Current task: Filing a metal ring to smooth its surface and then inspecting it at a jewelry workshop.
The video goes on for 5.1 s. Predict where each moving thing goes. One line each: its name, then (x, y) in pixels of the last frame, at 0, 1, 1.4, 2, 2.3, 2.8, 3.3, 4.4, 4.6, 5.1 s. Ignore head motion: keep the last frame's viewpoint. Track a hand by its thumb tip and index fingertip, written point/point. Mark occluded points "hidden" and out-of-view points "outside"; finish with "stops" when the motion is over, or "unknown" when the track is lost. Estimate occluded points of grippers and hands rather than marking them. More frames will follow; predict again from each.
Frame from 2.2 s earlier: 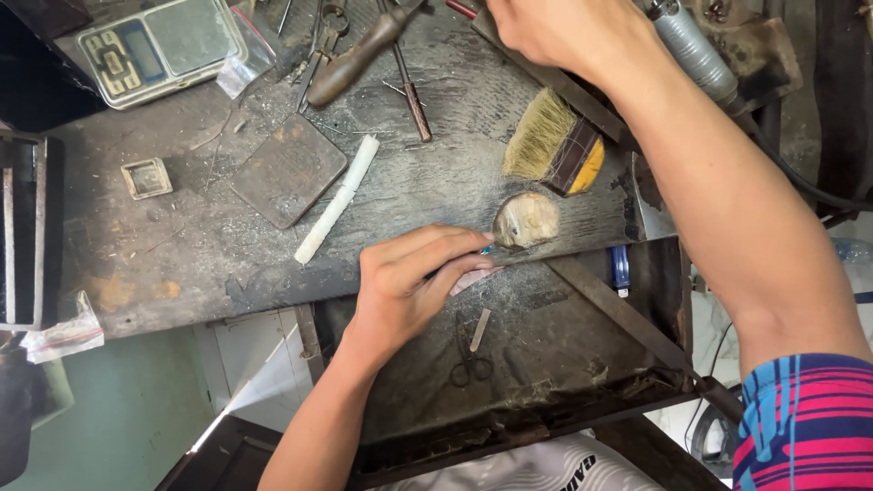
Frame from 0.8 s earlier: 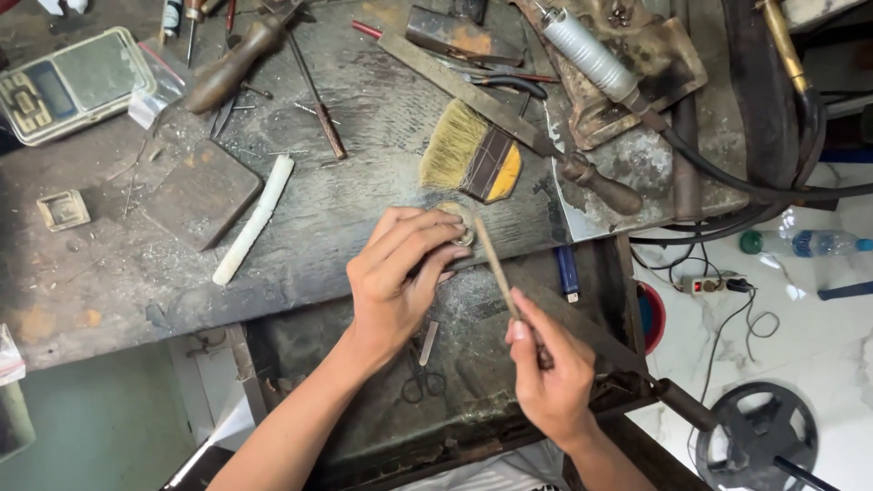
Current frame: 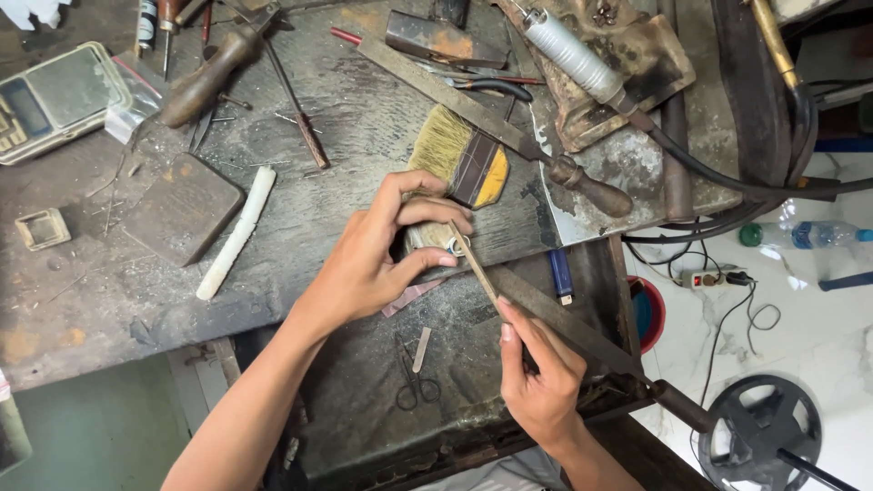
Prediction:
slim hand file: (480, 274) (439, 214) (468, 263) (452, 244) (452, 245) (439, 220) (433, 204) (447, 218) (475, 274) (473, 269)
left hand: (460, 258)/(442, 190) (453, 247)/(425, 203) (456, 248)/(430, 203) (457, 247)/(433, 202) (456, 249)/(431, 205) (456, 251)/(429, 203) (455, 249)/(425, 206) (454, 248)/(431, 207) stops
right hand: (505, 326)/(501, 301) (480, 277)/(475, 252) (497, 308)/(493, 283) (490, 293)/(487, 267) (489, 303)/(487, 276) (481, 285)/(476, 259) (479, 273)/(472, 246) (488, 282)/(486, 256) (502, 320)/(503, 295) (502, 313)/(501, 288)

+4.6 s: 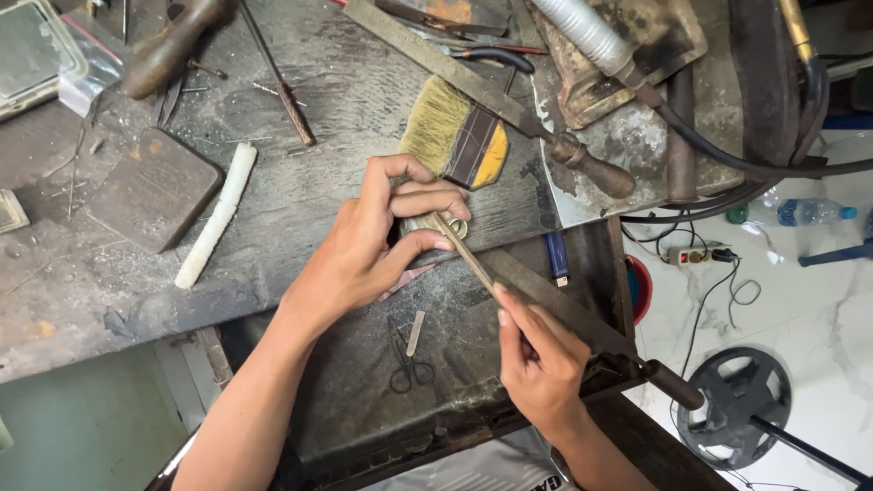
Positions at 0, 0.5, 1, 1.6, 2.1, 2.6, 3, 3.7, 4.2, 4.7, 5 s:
slim hand file: (471, 261) (469, 255) (467, 246) (471, 257) (468, 255) (462, 247) (440, 203) (471, 257) (471, 256) (457, 236) (441, 210)
left hand: (449, 233)/(427, 191) (451, 234)/(430, 191) (453, 235)/(428, 191) (452, 234)/(430, 192) (451, 234)/(430, 193) (453, 234)/(427, 174) stops
right hand: (498, 307)/(499, 282) (498, 300)/(498, 275) (496, 296)/(498, 269) (498, 306)/(500, 281) (495, 305)/(498, 278) (493, 299)/(494, 274) (485, 268)/(483, 241) (498, 305)/(499, 280) (499, 305)/(500, 281) (492, 288)/(494, 264) (488, 266)/(484, 242)

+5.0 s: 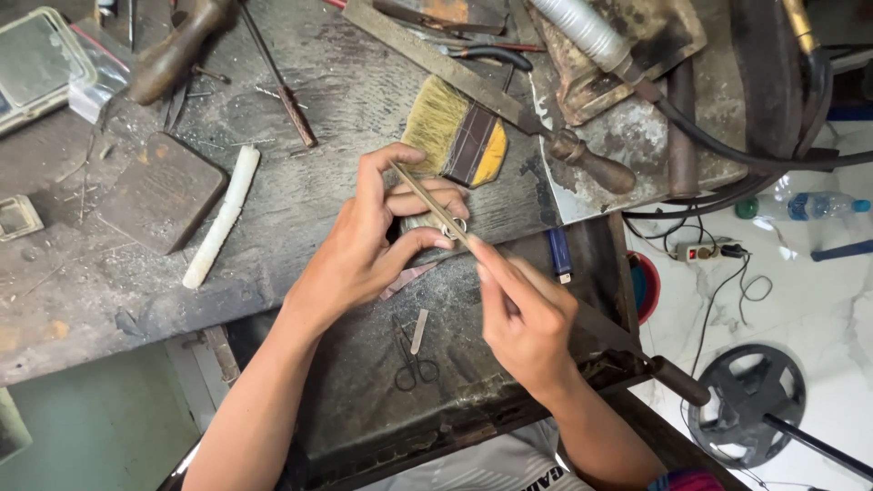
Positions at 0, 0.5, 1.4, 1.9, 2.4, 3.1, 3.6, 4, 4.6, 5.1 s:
slim hand file: (435, 209) (524, 225) (467, 231) (476, 247) (454, 115) (472, 154) (467, 259) (460, 243) (450, 210) (444, 207)
wide yellow-handled brush: (456, 132) (456, 132) (456, 132) (456, 132) (455, 139) (351, 102) stops
left hand: (454, 236)/(421, 169) (444, 231)/(427, 167) (442, 226)/(435, 176) (461, 242)/(442, 172) (445, 240)/(451, 196) (446, 246)/(458, 205) (453, 239)/(449, 223) stops
right hand: (483, 264)/(478, 239) (527, 272)/(538, 249) (494, 279)/(491, 257) (499, 285)/(505, 257) (480, 194)/(480, 113) (496, 232)/(502, 188) (487, 321)/(489, 294) (481, 301)/(485, 278) (479, 278)/(481, 254) (477, 274)/(481, 248)

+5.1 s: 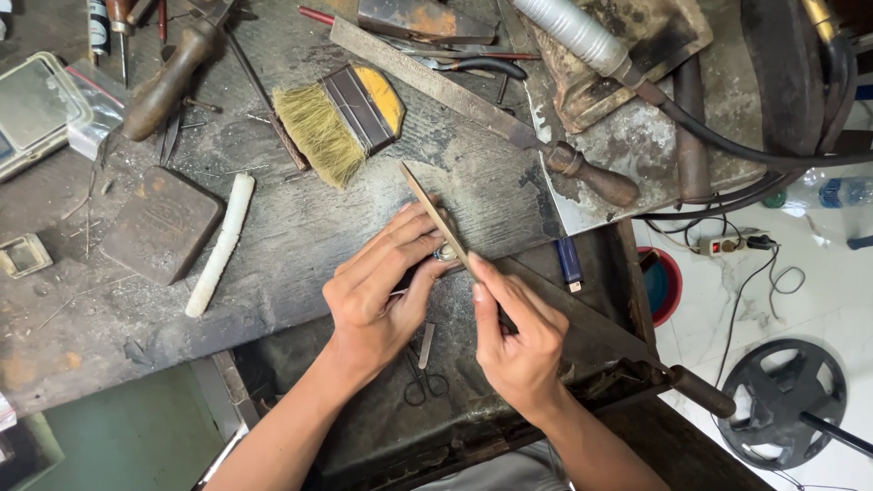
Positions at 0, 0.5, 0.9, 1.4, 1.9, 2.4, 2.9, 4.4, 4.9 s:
slim hand file: (439, 222) (436, 217) (454, 252) (456, 253) (458, 254) (460, 258) (463, 260) (465, 266) (462, 257)
right hand: (477, 290)/(479, 263) (477, 287)/(476, 261) (487, 309)/(488, 283) (489, 313)/(490, 284) (491, 313)/(492, 285) stops

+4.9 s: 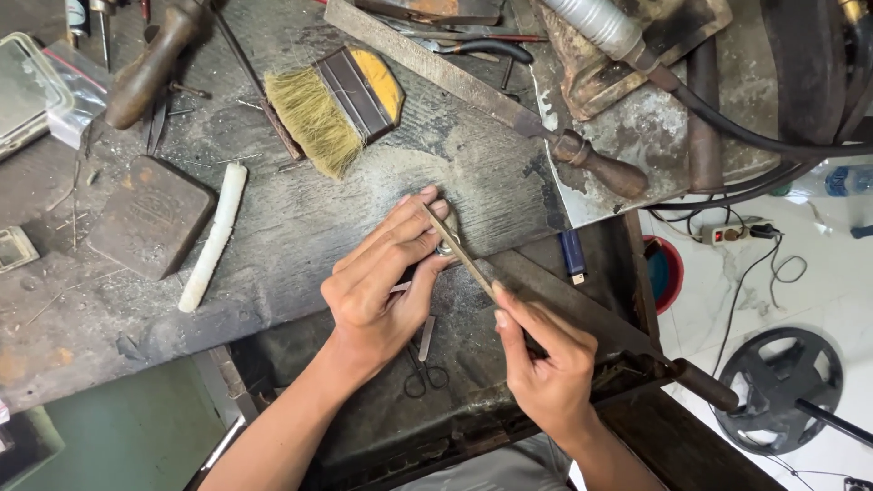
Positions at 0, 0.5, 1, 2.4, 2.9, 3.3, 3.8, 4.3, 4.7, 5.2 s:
slim hand file: (461, 254) (457, 248) (456, 248) (437, 220) (433, 210) (424, 198) (424, 199) (428, 191) (445, 228) (445, 228)
right hand: (497, 312)/(495, 285) (496, 311)/(494, 281) (494, 307)/(492, 278) (485, 285)/(485, 255) (486, 276)/(482, 247) (479, 266)/(476, 236) (479, 267)/(477, 236) (481, 262)/(478, 234) (489, 285)/(486, 259) (491, 285)/(487, 259)

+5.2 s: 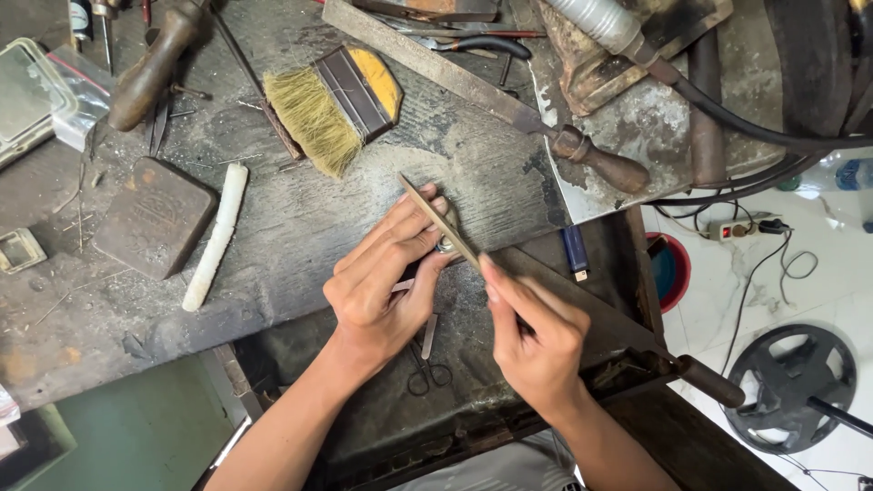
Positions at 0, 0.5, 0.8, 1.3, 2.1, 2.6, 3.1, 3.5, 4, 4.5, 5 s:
slim hand file: (443, 224) (444, 226) (451, 241) (455, 243) (434, 207) (440, 206) (439, 210) (455, 243) (456, 243) (447, 196) (486, 230)
right hand: (490, 281)/(485, 255) (486, 284)/(487, 261) (490, 296)/(490, 273) (491, 297)/(492, 275) (484, 270)/(482, 247) (489, 271)/(486, 245) (489, 270)/(486, 245) (496, 293)/(495, 270) (497, 296)/(496, 270) (495, 261)/(503, 223) (520, 296)/(533, 258)

